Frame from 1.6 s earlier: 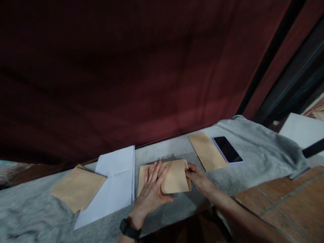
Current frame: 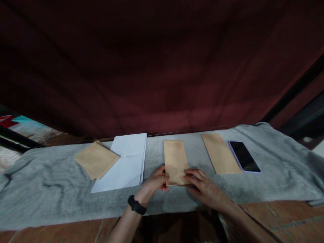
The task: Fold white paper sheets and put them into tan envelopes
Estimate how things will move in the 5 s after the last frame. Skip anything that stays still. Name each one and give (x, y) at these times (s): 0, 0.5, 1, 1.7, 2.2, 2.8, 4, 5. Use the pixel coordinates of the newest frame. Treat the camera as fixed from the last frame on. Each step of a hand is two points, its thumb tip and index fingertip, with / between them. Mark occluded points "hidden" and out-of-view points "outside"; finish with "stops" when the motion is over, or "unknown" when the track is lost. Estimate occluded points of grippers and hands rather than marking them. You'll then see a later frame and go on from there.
tan envelope: (176, 161) (176, 162) (176, 161) (176, 162) (176, 161) (176, 161) (175, 162) (180, 150)
left hand: (171, 178)/(172, 173) (185, 191)/(186, 175) (176, 180)/(181, 170) (184, 153)/(183, 144) (184, 170)/(185, 158) (180, 179)/(183, 166) (179, 180)/(177, 165) (171, 162)/(170, 155)
right hand: (194, 187)/(184, 179) (190, 178)/(184, 177) (180, 189)/(178, 173) (181, 188)/(177, 173) (185, 183)/(176, 177) (186, 178)/(179, 169) (180, 167)/(179, 155) (188, 170)/(184, 161)

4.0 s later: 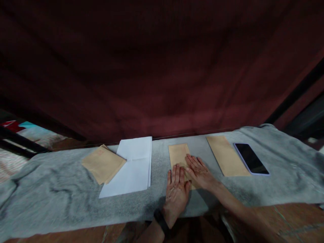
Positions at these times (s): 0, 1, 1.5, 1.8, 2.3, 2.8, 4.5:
tan envelope: (182, 165) (188, 153) (188, 161) (187, 162) stops
left hand: (187, 183)/(184, 168) (180, 165)/(177, 157) (186, 178)/(179, 161) (182, 183)/(184, 168) (209, 207)/(200, 180) (210, 211)/(201, 181) (180, 176)/(180, 170)
right hand: (187, 170)/(185, 158) (196, 172)/(191, 163) (205, 168)/(201, 161) (195, 179)/(190, 168) (188, 168)/(185, 157) (179, 155)/(176, 147) (195, 185)/(188, 179)

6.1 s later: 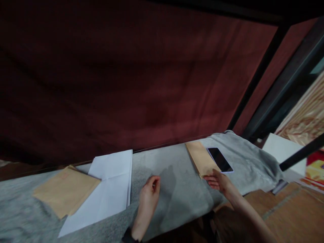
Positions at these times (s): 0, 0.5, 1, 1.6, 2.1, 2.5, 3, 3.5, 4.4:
white paper sheet: (105, 186) (105, 186) (106, 184) (152, 181) (167, 179) stops
left hand: (158, 181)/(161, 181) (136, 184)/(135, 179) (120, 196)/(122, 195) (172, 192)/(175, 190) (176, 195)/(169, 179) (169, 194)/(169, 178) (161, 193)/(155, 180) (162, 193)/(153, 180) (167, 200)/(158, 186)
right hand: (211, 171)/(209, 175) (209, 170)/(208, 174) (201, 178)/(201, 170) (177, 178)/(174, 177) (183, 176)/(182, 167) (168, 192)/(165, 178) (176, 188)/(176, 173) (180, 187)/(180, 172) (182, 193)/(182, 178)

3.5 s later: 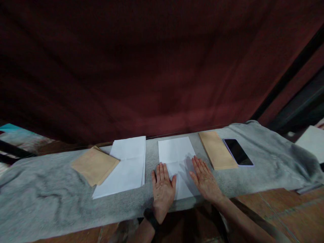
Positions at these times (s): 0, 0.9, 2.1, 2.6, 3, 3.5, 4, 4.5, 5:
left hand: (173, 177)/(165, 165) (177, 184)/(169, 171) (171, 171)/(167, 163) (177, 156)/(178, 147) (170, 154)/(167, 146) (170, 153)/(167, 146) (174, 154)/(176, 145) (166, 152)/(162, 145) (166, 155)/(163, 147)
right hand: (190, 174)/(192, 160) (193, 179)/(193, 166) (193, 168)/(194, 159) (179, 155)/(177, 148) (180, 156)/(180, 148) (187, 152)/(188, 143) (178, 155)/(175, 147) (182, 154)/(183, 145) (186, 155)/(187, 145)

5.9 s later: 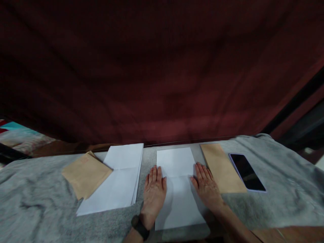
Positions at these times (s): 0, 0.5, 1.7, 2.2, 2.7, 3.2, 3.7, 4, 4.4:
white paper sheet: (177, 180) (178, 182) (172, 180) (177, 184) (178, 173) (179, 174) stops
right hand: (192, 179)/(195, 165) (194, 181)/(193, 169) (195, 188)/(187, 179) (201, 188)/(194, 183) (197, 180)/(196, 180) (201, 181)/(201, 166) (200, 182)/(197, 174) (201, 184)/(198, 175) (193, 177)/(190, 171)

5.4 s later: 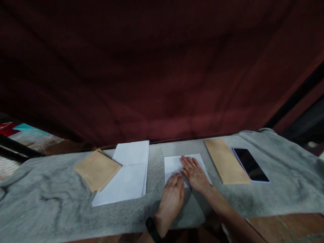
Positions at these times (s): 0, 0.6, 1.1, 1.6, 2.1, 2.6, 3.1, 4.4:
left hand: (181, 185)/(184, 178) (177, 180)/(183, 169) (183, 173)/(185, 164) (185, 168)/(185, 158) (179, 167)/(177, 157) (172, 169)/(168, 159) (190, 179)/(191, 165) (180, 177)/(175, 165)
right hand: (182, 171)/(180, 160) (187, 185)/(182, 172) (188, 199)/(185, 179) (192, 207)/(185, 186) (197, 200)/(189, 186) (198, 195)/(199, 177) (188, 177)/(185, 164) (190, 171)/(192, 159)

